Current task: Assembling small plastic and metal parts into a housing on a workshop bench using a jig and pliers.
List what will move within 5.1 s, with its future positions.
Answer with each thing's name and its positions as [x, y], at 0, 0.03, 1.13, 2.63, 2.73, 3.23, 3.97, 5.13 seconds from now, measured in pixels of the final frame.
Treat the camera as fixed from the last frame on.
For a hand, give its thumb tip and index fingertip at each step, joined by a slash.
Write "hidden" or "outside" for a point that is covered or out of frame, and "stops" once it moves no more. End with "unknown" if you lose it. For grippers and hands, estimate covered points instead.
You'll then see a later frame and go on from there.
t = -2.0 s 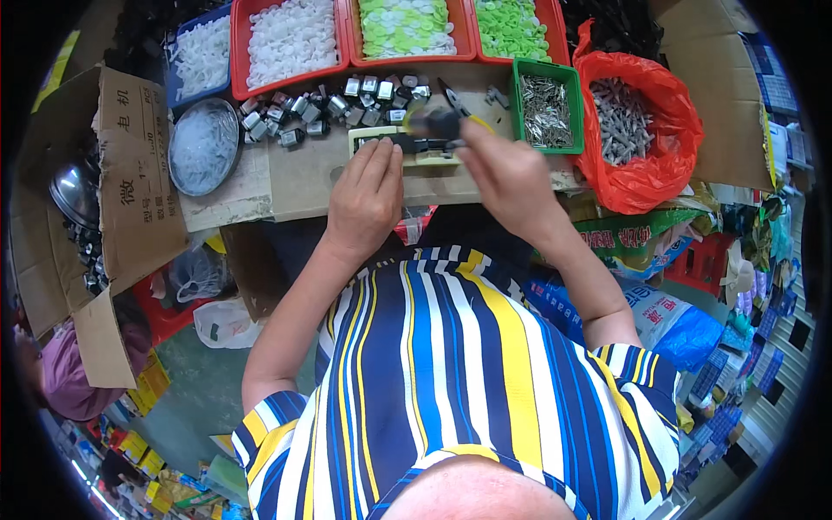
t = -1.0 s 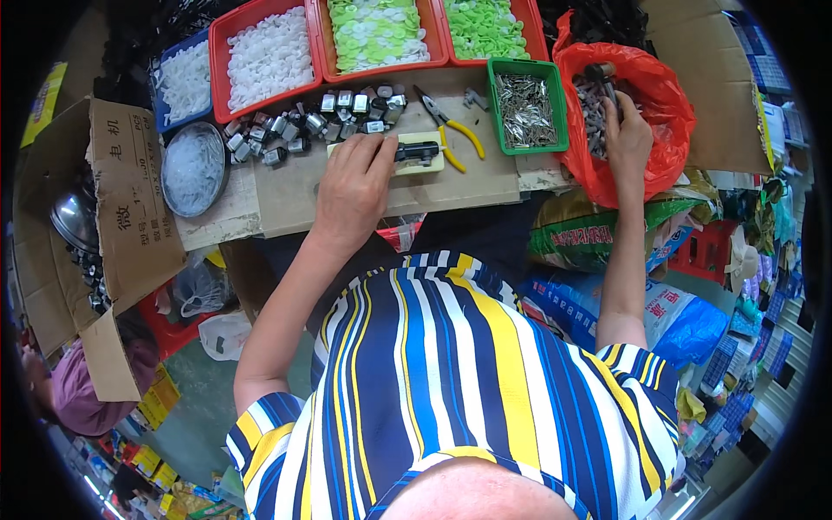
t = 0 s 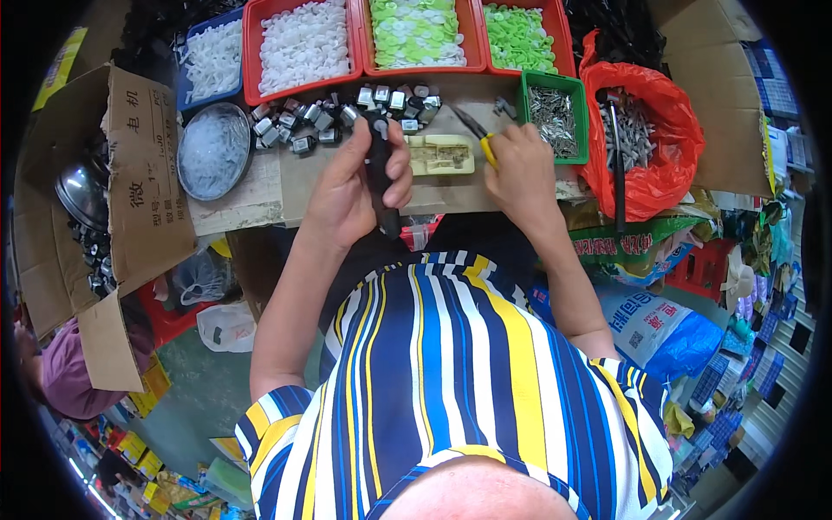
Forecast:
yellow-handled pliers: [485, 138] [489, 133] [464, 205] [479, 139] stops
black plastic housing assembly: [381, 175] [384, 178] [405, 228] hidden hidden hidden hidden hidden
left hand: [350, 117]/[400, 128] [355, 117]/[403, 128] [398, 214]/[420, 235] [356, 78]/[352, 62] [356, 83]/[353, 64] [319, 116]/[311, 94] [287, 140]/[277, 121] [269, 160]/[256, 144]
right hand: [493, 162]/[496, 156] [496, 161]/[498, 156] [485, 216]/[478, 203] [513, 135]/[529, 101] [516, 131]/[533, 95] outside outside [200, 33]/[200, 18]

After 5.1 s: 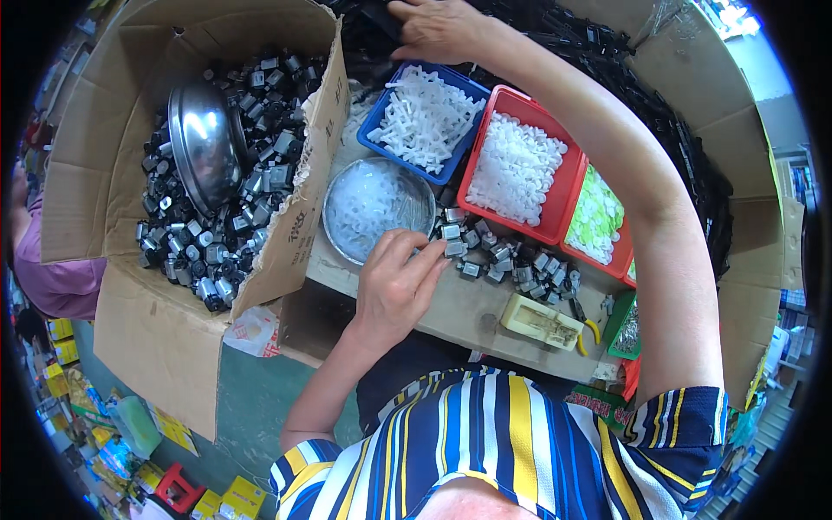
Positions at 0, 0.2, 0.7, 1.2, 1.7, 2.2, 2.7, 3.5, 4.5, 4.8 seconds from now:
black plastic housing shell: hidden hidden hidden hidden hidden [666, 147] [596, 287] [567, 337] [556, 330] [563, 333]
small silver motor: hidden hidden hidden hidden hidden hidden hidden hidden [523, 317] [549, 323]
left hand: [442, 264]/[443, 245] [439, 264]/[440, 245] [450, 263]/[454, 244] [441, 263]/[441, 243] [468, 275]/[474, 256] [502, 306]/[510, 288] [566, 282]/[577, 264] [485, 302]/[487, 284] [497, 311]/[512, 288] [523, 318]/[542, 300]
right hand: [410, 51]/[415, 33] [513, 40]/[515, 20] [450, 56]/[378, 53] [518, 39]/[505, 19] [605, 88]/[602, 74] [651, 145]/[654, 131] [560, 314]/[582, 295] [563, 337]/[567, 331] [548, 330]/[557, 318] [546, 332]/[558, 317]

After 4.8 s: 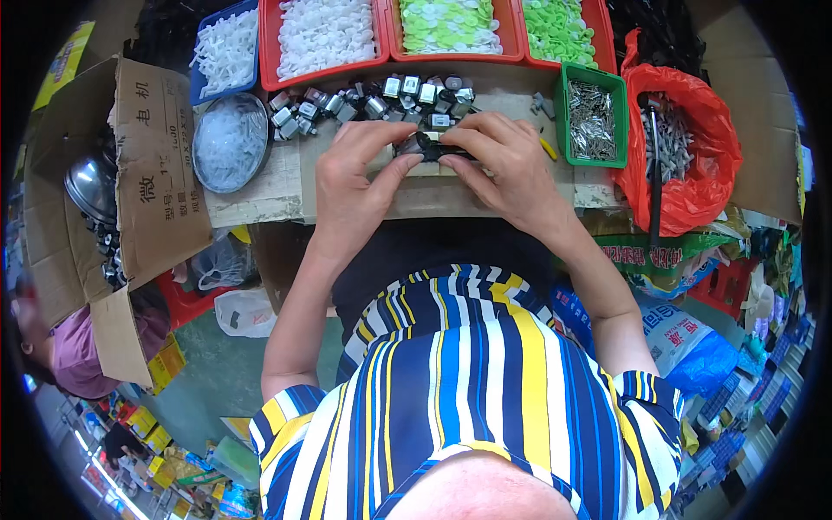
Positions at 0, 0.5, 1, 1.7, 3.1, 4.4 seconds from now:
small white gear: hidden hidden hidden hidden [405, 96] [446, 151]
thin metal axle pin: hidden hidden hidden hidden [493, 122] [435, 141]
left hand: [408, 161]/[412, 129] [402, 152]/[404, 138] [392, 145]/[388, 135] [404, 148]/[399, 141] [397, 85]/[399, 78] [435, 155]/[437, 136]
right hand: [447, 165]/[450, 140] [429, 171]/[423, 140] [424, 163]/[422, 141] [425, 166]/[421, 144] [508, 131]/[513, 131] [464, 159]/[467, 146]

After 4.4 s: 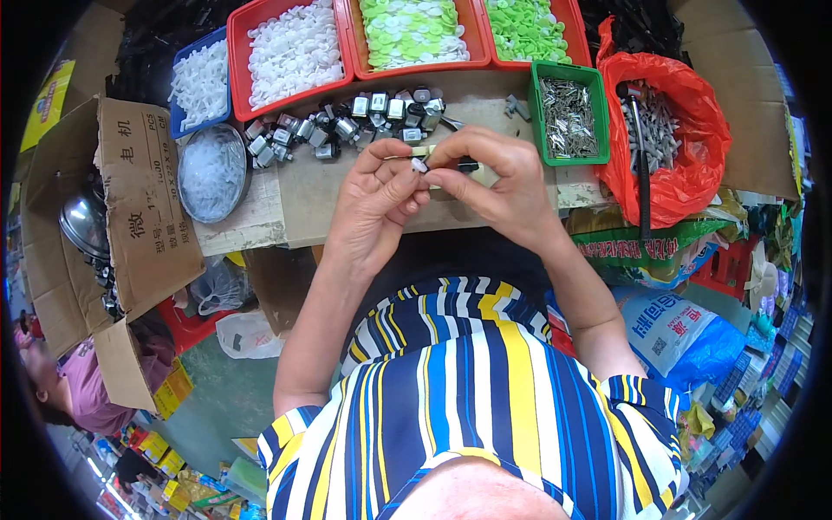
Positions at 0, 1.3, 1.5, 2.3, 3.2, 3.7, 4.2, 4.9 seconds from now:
small white gear: [419, 165] [399, 167] stops
small green gear: hidden hidden hidden hidden [488, 106] [502, 132] [492, 132] [450, 154]
thin metal axle pin: hidden hidden hidden hidden hidden [511, 138] [498, 132] [454, 160]
left hand: [406, 171]/[407, 152] [404, 196]/[401, 175] [406, 195]/[401, 172] [428, 51]/[424, 39] [481, 99]/[485, 99] [494, 125]/[496, 127] [476, 133]/[482, 130] [443, 168]/[442, 164]
right hand: [433, 173]/[437, 160] [416, 167]/[417, 157] [417, 164]/[421, 155] [573, 125]/[577, 122] [560, 131]/[564, 126] [512, 142]/[524, 138] [504, 134]/[514, 129] [461, 160]/[467, 152]

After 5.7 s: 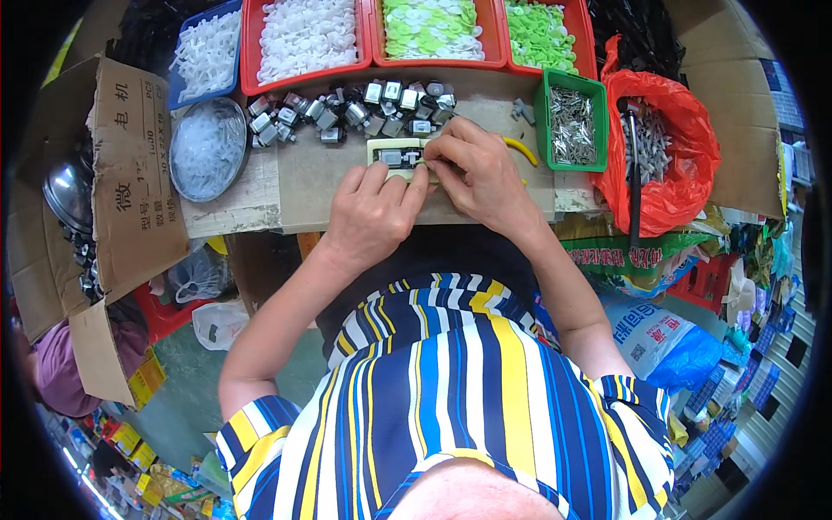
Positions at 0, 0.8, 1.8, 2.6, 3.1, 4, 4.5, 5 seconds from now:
small white gear wheel: hidden hidden hidden [533, 84] [532, 88] [489, 121] [430, 155] [425, 158]
thin metal axle pin: hidden hidden [575, 131] [545, 92] [534, 95] [493, 122] hidden hidden
left hand: [416, 192]/[420, 169] [434, 178]/[435, 153] [509, 40]/[508, 37] [519, 81]/[512, 76] [514, 95]/[517, 85] [474, 138]/[469, 111] [417, 191]/[415, 172] [423, 191]/[428, 169]
right hand: [434, 165]/[436, 156] [555, 132]/[561, 121] [578, 137]/[582, 134] [549, 102]/[557, 100] [532, 108]/[544, 108] [499, 127]/[498, 119] [443, 158]/[445, 152] [441, 161]/[445, 158]

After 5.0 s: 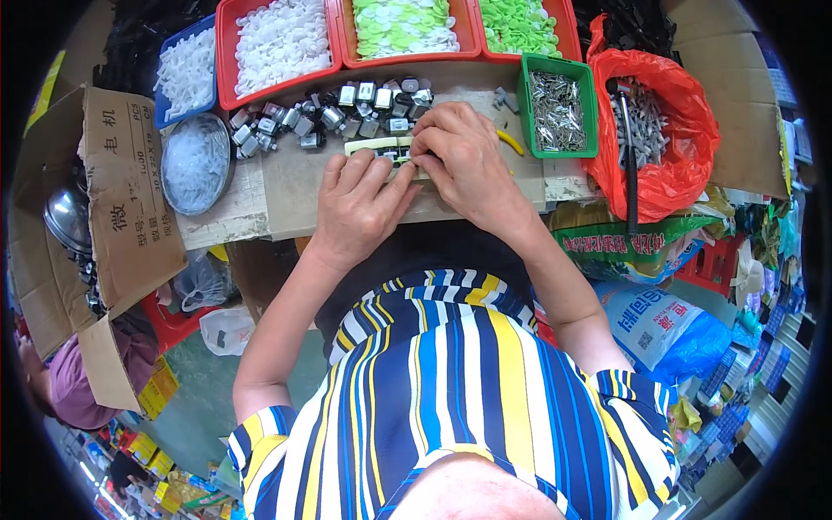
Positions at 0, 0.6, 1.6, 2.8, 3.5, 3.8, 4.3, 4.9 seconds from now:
small white plastic stem: hidden hidden hidden [170, 47] [189, 131] [208, 128] [230, 127] [388, 125]
small gray plastic sleeve: hidden hidden hidden [644, 117] [635, 109] [641, 110] [574, 108] [421, 127]
left hand: [406, 188]/[408, 166] [404, 186]/[410, 164] [369, 161]/[362, 141] [163, 31]/[167, 34] [188, 136]/[184, 119] [204, 126]/[204, 121] [222, 135]/[221, 126] [366, 133]/[362, 119]
right hand: [422, 157]/[425, 155] [422, 169]/[419, 155] [644, 106]/[658, 101] [636, 110]/[640, 104] [628, 103]/[632, 97] [631, 102]/[635, 95] [560, 94]/[556, 80] [434, 138]/[437, 125]

